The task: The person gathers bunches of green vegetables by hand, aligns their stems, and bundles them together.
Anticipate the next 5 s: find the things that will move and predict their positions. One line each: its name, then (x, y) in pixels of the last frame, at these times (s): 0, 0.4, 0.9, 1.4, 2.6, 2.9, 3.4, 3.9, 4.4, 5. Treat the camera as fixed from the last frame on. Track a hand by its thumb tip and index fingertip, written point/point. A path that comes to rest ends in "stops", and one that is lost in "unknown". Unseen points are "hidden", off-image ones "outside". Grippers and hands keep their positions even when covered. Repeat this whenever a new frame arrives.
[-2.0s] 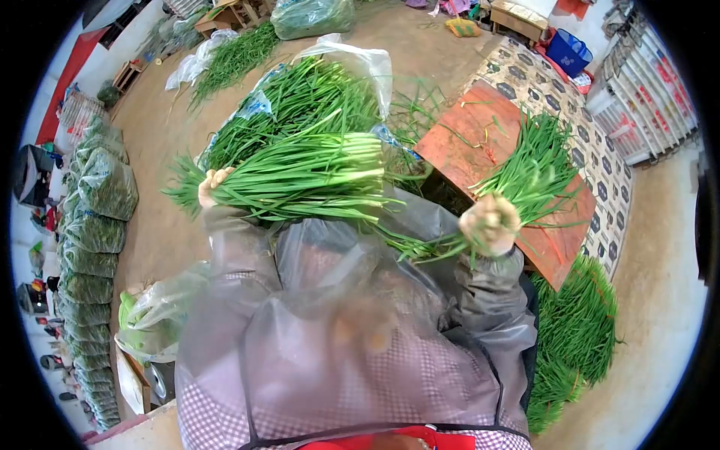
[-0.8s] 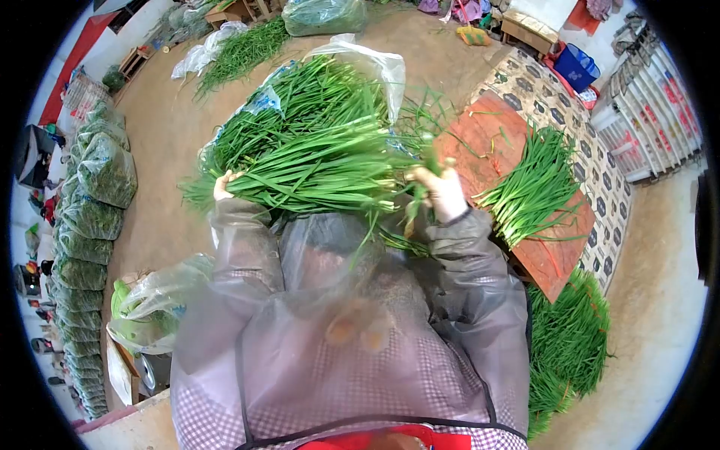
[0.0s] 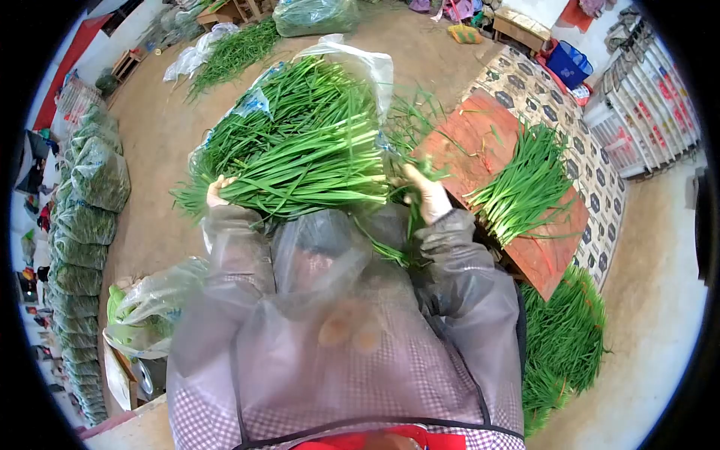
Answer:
bunch of green chives: (298, 172) (278, 211) (281, 213) (284, 211) (286, 211) (284, 211) (285, 213) (283, 217) (288, 217) (295, 216)
left hand: (220, 177)/(221, 186) (190, 189)/(191, 190) (191, 189)/(192, 188) (193, 186)/(194, 183) (199, 185)/(198, 183) (198, 183)/(198, 179) (199, 182)/(199, 179) (193, 186)/(192, 184) (199, 183)/(199, 181) (212, 169)/(211, 168)
right hand: (409, 168)/(403, 166) (404, 188)/(397, 190) (393, 182)/(383, 186) (407, 169)/(401, 178) (421, 225)/(421, 218) (356, 216)/(367, 216) (323, 179)/(306, 135) (376, 214)/(370, 221) (362, 184)/(358, 173) (383, 196)/(382, 205)

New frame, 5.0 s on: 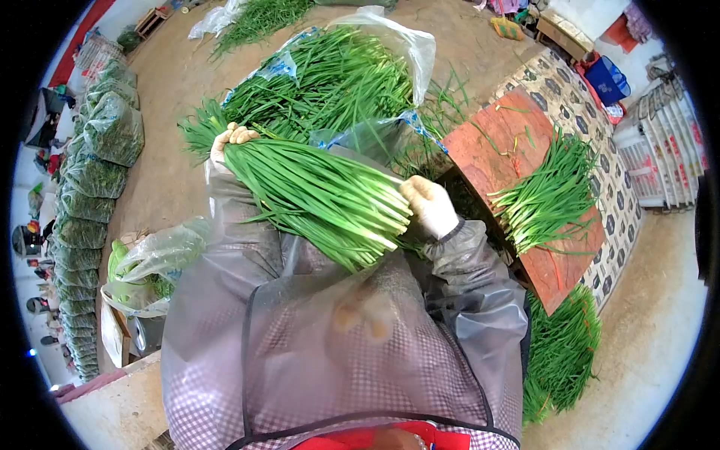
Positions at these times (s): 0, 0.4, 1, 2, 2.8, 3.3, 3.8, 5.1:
bunch of green chives: (312, 191) (315, 174) (304, 167) (320, 169) (326, 157) stops
left hand: (227, 133)/(227, 132) (227, 126)/(226, 136) (230, 115)/(232, 122) (235, 128)/(240, 133) (240, 131)/(252, 130) (240, 131)/(255, 129) (239, 133)/(249, 131) (238, 135)/(246, 134)
right hand: (409, 183)/(406, 193) (447, 162)/(435, 155) (353, 170)/(350, 161) (419, 180)/(415, 180) (458, 163)/(449, 174) (437, 193)/(432, 188) (445, 183)/(447, 192) (455, 200)/(459, 194)

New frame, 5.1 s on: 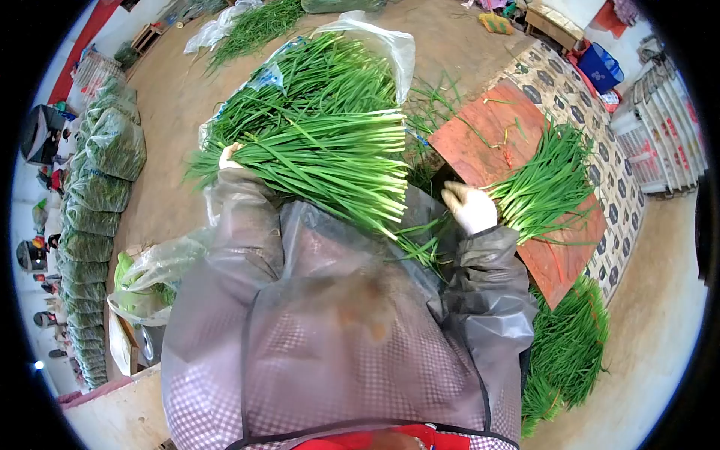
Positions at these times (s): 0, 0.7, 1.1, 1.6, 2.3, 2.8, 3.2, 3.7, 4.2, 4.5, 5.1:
bunch of green chives: (317, 161) (315, 161) (318, 161) (319, 165) (306, 173) (290, 197) (287, 203) (286, 210) (286, 213) (289, 204) (320, 130)
left hand: (232, 144)/(239, 143) (231, 145)/(238, 145) (233, 142)/(236, 146) (235, 141)/(239, 143) (212, 143)/(212, 149) (180, 167)/(182, 163) (178, 173)/(179, 170) (175, 186)/(176, 180) (171, 180)/(174, 172) (177, 171)/(180, 165) (323, 49)/(321, 64)
right hand: (443, 195)/(447, 189) (447, 195)/(452, 195) (396, 160)/(397, 167) (382, 154)/(381, 161) (432, 186)/(434, 178) (429, 211)/(435, 199) (414, 190)/(407, 189) (441, 304)/(427, 309) (355, 248)/(332, 213) (403, 232)/(396, 238) (306, 198)/(372, 57)

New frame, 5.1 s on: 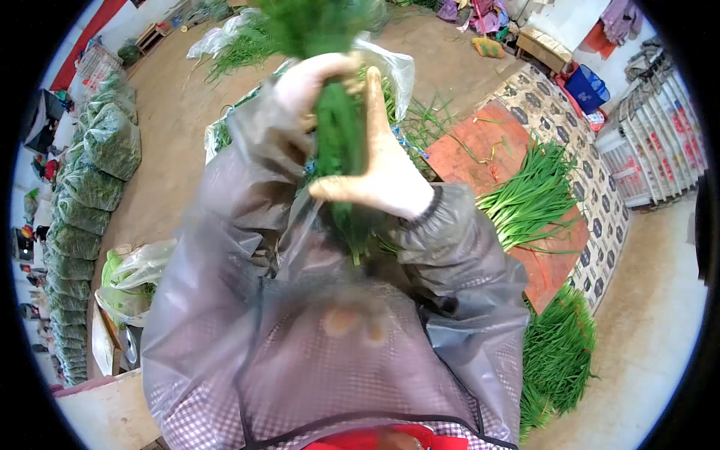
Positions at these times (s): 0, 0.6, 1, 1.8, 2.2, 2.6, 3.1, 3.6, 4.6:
bunch of green chives: (340, 129) (470, 177) (496, 187) (519, 193) (516, 201) (520, 203) (518, 204) (525, 204) (516, 204)
left hand: (349, 62)/(346, 74) (461, 50)/(476, 52) (426, 178)/(424, 174) (459, 184)/(458, 179) (417, 181)/(415, 186) (443, 191)/(441, 184) (451, 190)/(443, 197) (440, 213)/(439, 204) (463, 224)/(460, 201)
right hand: (325, 186)/(391, 72) (527, 135)/(519, 112) (578, 164)/(574, 147) (594, 195)/(592, 169) (586, 204)/(580, 195) (588, 210)/(582, 201) (583, 207)/(582, 192) (591, 214)/(587, 203) (581, 205)/(582, 190)

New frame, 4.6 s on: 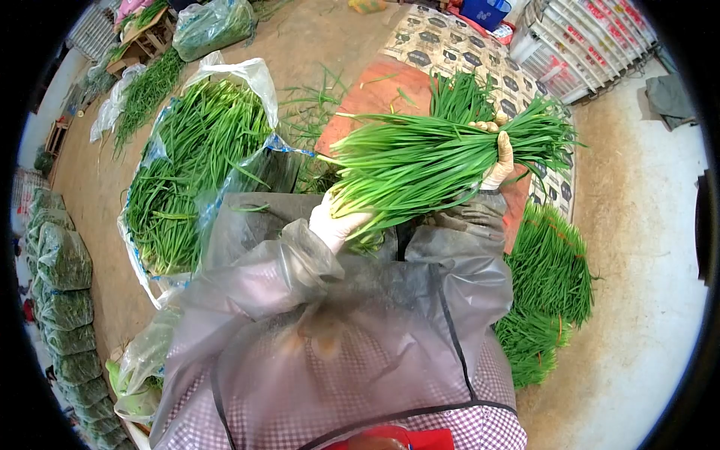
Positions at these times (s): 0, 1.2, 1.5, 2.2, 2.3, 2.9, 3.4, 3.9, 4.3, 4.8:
bunch of green chives: (425, 163) (459, 159) (463, 161) (448, 169) (446, 168) (441, 174) (435, 173) (433, 172) (459, 162) (449, 163)
left hand: (368, 214)/(359, 189) (238, 168)/(243, 168) (253, 188)/(254, 180) (357, 201)/(357, 200) (349, 203)/(348, 203) (344, 183)/(344, 189) (362, 200)/(354, 192) (335, 178)/(337, 178) (275, 159)/(265, 140) (321, 169)/(326, 176)
right hand: (504, 135)/(500, 116) (542, 163)/(540, 144) (549, 171)/(546, 149) (532, 157)/(528, 134) (533, 157)/(529, 137) (531, 157)/(525, 131) (524, 151)/(518, 125) (524, 150)/(518, 130) (542, 164)/(540, 141) (537, 157)/(533, 138)

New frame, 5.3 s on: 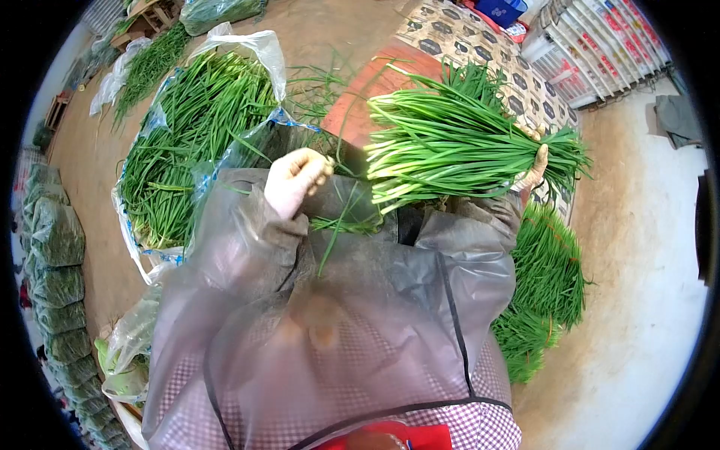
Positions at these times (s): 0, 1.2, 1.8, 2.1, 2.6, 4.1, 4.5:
bunch of green chives: (459, 148) (467, 182) (554, 214) (532, 202) (481, 143) (468, 130) (457, 112)
pile of sorted green chives: (472, 82) (472, 82) (472, 82) (472, 82) (472, 82) (508, 134) (510, 121)
left hand: (326, 164)/(331, 170) (311, 133)/(321, 117) (398, 210)/(406, 202) (345, 208)/(351, 201) (429, 113)/(436, 134) (446, 172)/(418, 123) (439, 169)/(426, 123)
right hand: (544, 147)/(541, 128) (546, 161)/(544, 128) (624, 193)/(616, 159) (597, 162)/(583, 135) (511, 89)/(497, 82) (459, 189)/(453, 191) (435, 170)/(436, 170)

